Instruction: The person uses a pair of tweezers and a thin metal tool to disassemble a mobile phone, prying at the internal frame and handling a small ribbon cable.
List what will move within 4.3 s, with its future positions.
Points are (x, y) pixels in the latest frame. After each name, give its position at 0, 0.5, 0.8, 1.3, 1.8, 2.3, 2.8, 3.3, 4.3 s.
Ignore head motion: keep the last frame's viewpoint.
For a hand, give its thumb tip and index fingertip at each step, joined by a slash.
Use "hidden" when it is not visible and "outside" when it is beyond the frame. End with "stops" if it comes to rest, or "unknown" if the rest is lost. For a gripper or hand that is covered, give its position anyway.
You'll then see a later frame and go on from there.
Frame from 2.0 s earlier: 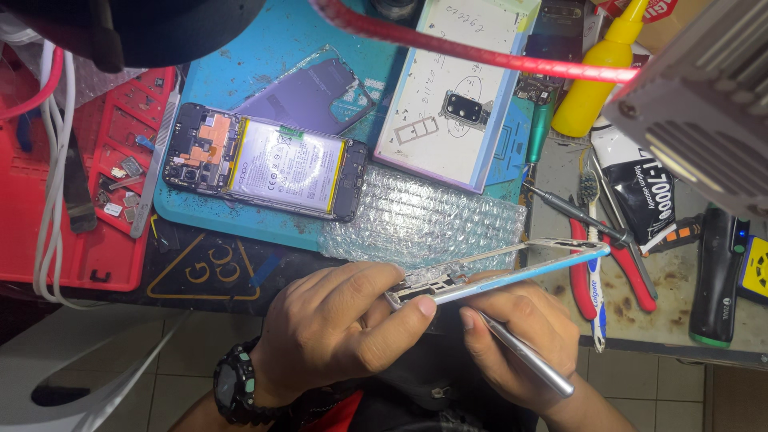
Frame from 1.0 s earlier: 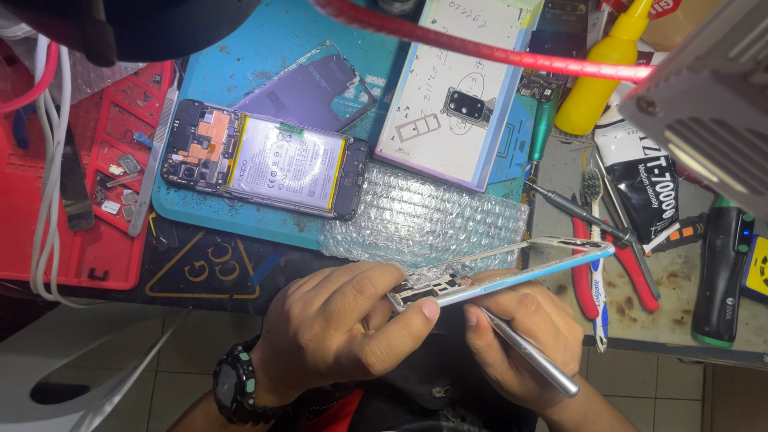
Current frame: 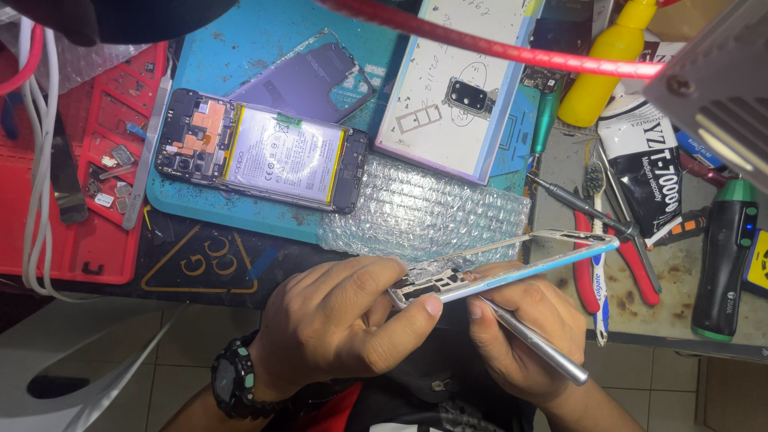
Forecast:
blue-edged phone mid-frame: (504, 266) (503, 267) (502, 270) (503, 269) (503, 268) (500, 255) (509, 263) (504, 267) (504, 246)
silver craft knife: (528, 335) (521, 339) (525, 340) (523, 340) (541, 344) (541, 339) (529, 353) (521, 353) (514, 333)
left hand: (395, 278)/(434, 302) (395, 282)/(430, 304) (394, 282)/(434, 304) (389, 283)/(429, 308) (388, 279)/(429, 308) (408, 302)/(415, 280) (393, 293)/(404, 282) (403, 312)/(412, 295) (399, 291)/(409, 275)
right hand: (470, 299)/(482, 287) (464, 305)/(476, 293) (467, 304)/(479, 291) (466, 306)/(479, 294) (480, 304)/(492, 291) (492, 300)/(498, 282) (482, 323)/(484, 302) (469, 309)/(477, 293) (470, 300)/(477, 282)

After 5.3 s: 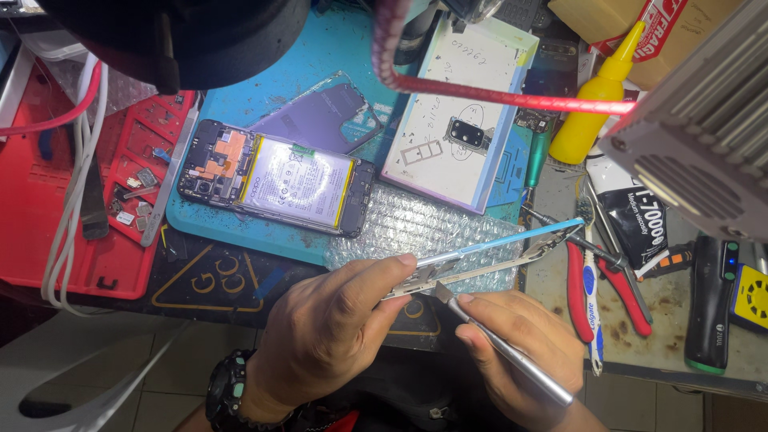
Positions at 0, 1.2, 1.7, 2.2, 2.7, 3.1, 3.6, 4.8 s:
blue-edged phone mid-frame: (486, 254) (486, 255) (489, 258) (490, 261) (480, 258) (470, 297) (470, 328) (480, 329)
silver craft knife: (502, 344) (501, 348) (507, 349) (515, 348) (544, 358) (587, 358) (569, 313) (540, 323)
left hand: (407, 299)/(396, 259) (409, 298)/(398, 258) (407, 301)/(400, 263) (398, 298)/(404, 274) (403, 303)/(389, 267) (406, 356)/(395, 244) (412, 363)/(402, 266) (425, 349)/(404, 268)
right hand: (460, 322)/(471, 302) (463, 322)/(475, 299) (468, 320)/(478, 301) (476, 317)/(484, 297) (509, 326)/(514, 303) (550, 335)/(572, 307) (537, 319)/(513, 284) (502, 326)/(487, 297)

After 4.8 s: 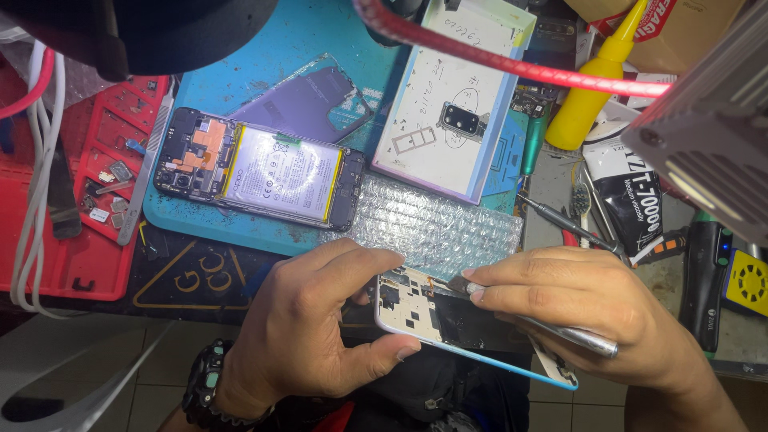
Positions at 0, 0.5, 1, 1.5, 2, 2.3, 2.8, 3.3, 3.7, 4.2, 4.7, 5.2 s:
blue-edged phone mid-frame: (473, 325) (472, 326) (473, 327) (472, 327) (472, 324) (474, 318) (466, 315) (462, 316) stops
silver craft knife: (534, 318) (529, 321) (528, 322) (527, 321) (564, 333) (543, 320) (509, 306) (502, 303) (507, 296) (504, 298) (498, 289) (505, 290)
left hand: (416, 347)/(394, 262) (416, 349)/(395, 265) (415, 352)/(396, 266) (413, 351)/(398, 265) (404, 371)/(406, 282) (406, 372)/(409, 282) (403, 372)/(406, 281) stops
right hand: (495, 321)/(480, 292) (493, 325)/(475, 294) (491, 326)/(472, 294) (488, 322)/(472, 291) (524, 321)/(514, 295) (495, 291)/(510, 273) (466, 287)/(477, 279) (457, 285)/(474, 284) stops

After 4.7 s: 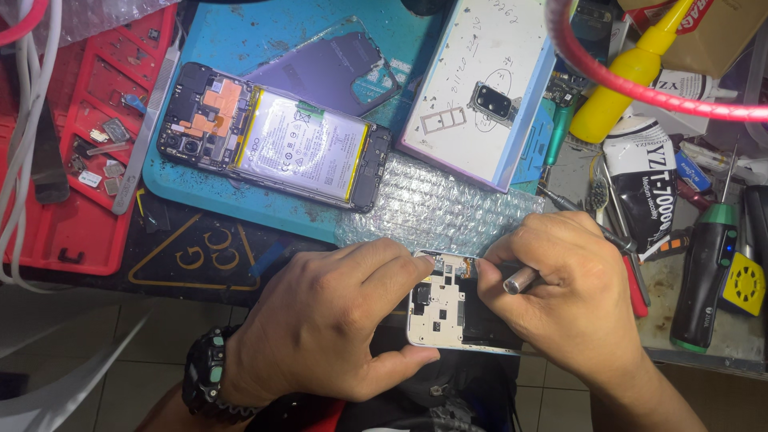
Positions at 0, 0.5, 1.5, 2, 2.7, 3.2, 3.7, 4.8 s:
blue-edged phone mid-frame: (485, 305) (487, 307) (483, 303) (500, 305) (510, 304) (499, 290) (495, 267) (477, 230)
silver craft knife: (522, 278) (530, 280) (515, 274) (582, 273) (637, 220) (650, 229) (634, 233) (634, 233)
left hand: (427, 360)/(428, 271) (426, 359)/(428, 271) (424, 359)/(426, 267) (434, 359)/(426, 267) (438, 356)/(422, 261) (432, 328)/(434, 233) (431, 309)/(438, 222) (425, 272)/(404, 246)
right hand: (477, 271)/(498, 272) (483, 271)/(500, 271) (476, 268)/(500, 268) (531, 264)/(535, 255) (607, 241)/(614, 206) (657, 239)/(675, 216) (726, 257)/(742, 251) (686, 180)/(713, 161)

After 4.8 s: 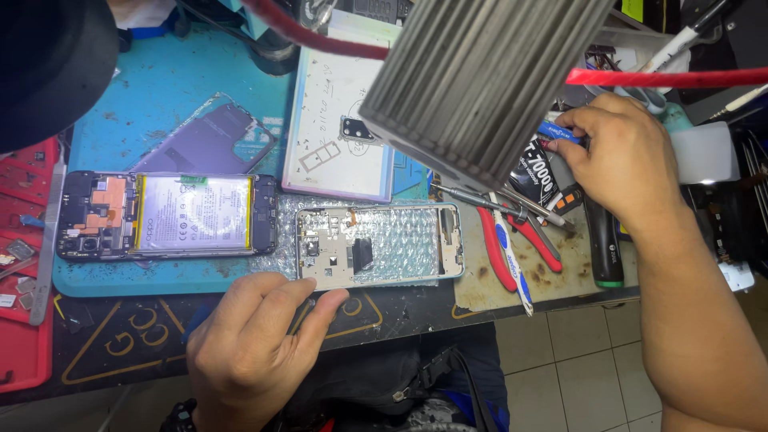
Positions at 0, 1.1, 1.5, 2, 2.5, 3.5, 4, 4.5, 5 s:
blue-labelled syringe tube: (559, 133) (630, 129) (644, 138) (720, 140) (713, 256) outside (402, 405) (405, 364) (412, 370)
long metal tweezers: hidden hidden hidden hidden hidden (527, 221) (587, 320) (564, 322) (524, 374)
left hand: (340, 297)/(307, 281) (342, 304)/(301, 279) (340, 305)/(298, 280) (337, 304)/(298, 279) (341, 310)/(300, 283) outside/(398, 410) (411, 424)/(407, 369) (404, 381)/(398, 343) (404, 376)/(402, 351)
right hand: (553, 144)/(566, 123) (645, 129)/(651, 111) (635, 139)/(659, 90) (697, 137)/(714, 119) (670, 254)/(694, 254) (544, 252)/(556, 243) (643, 309)/(637, 295) (528, 317)/(550, 304) (510, 381)/(533, 351)

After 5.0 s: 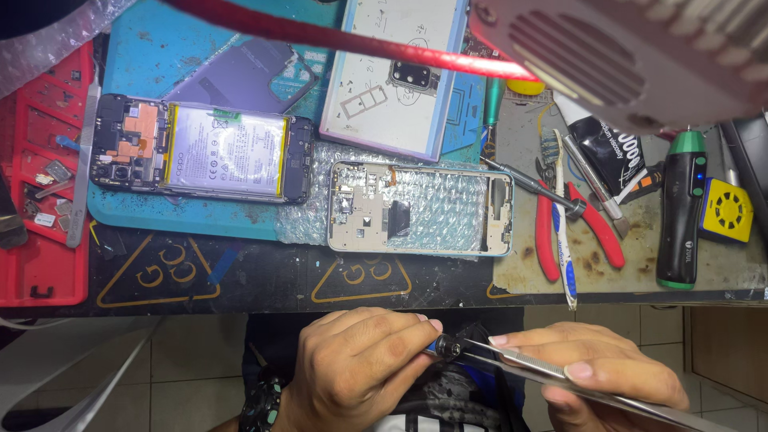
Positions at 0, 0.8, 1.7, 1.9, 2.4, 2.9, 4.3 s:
blue-labelled syringe tube: (440, 347) (438, 347) (435, 344) (434, 343) (435, 343) (435, 341) (464, 277)
long metal tweezers: (582, 386) (571, 387) (563, 383) (566, 385) (566, 385) (563, 383) (681, 308)
left hand: (432, 352)/(433, 327) (430, 350)/(432, 328) (429, 350)/(428, 326) (429, 350)/(426, 326) (431, 352)/(425, 326) (433, 353)/(426, 325) (463, 310)/(472, 278)
right hand: (555, 384)/(590, 356) (532, 389)/(564, 357) (526, 387)/(561, 357) (536, 385)/(570, 359) (540, 382)/(573, 358) (530, 383)/(564, 356) (653, 302)/(665, 286)

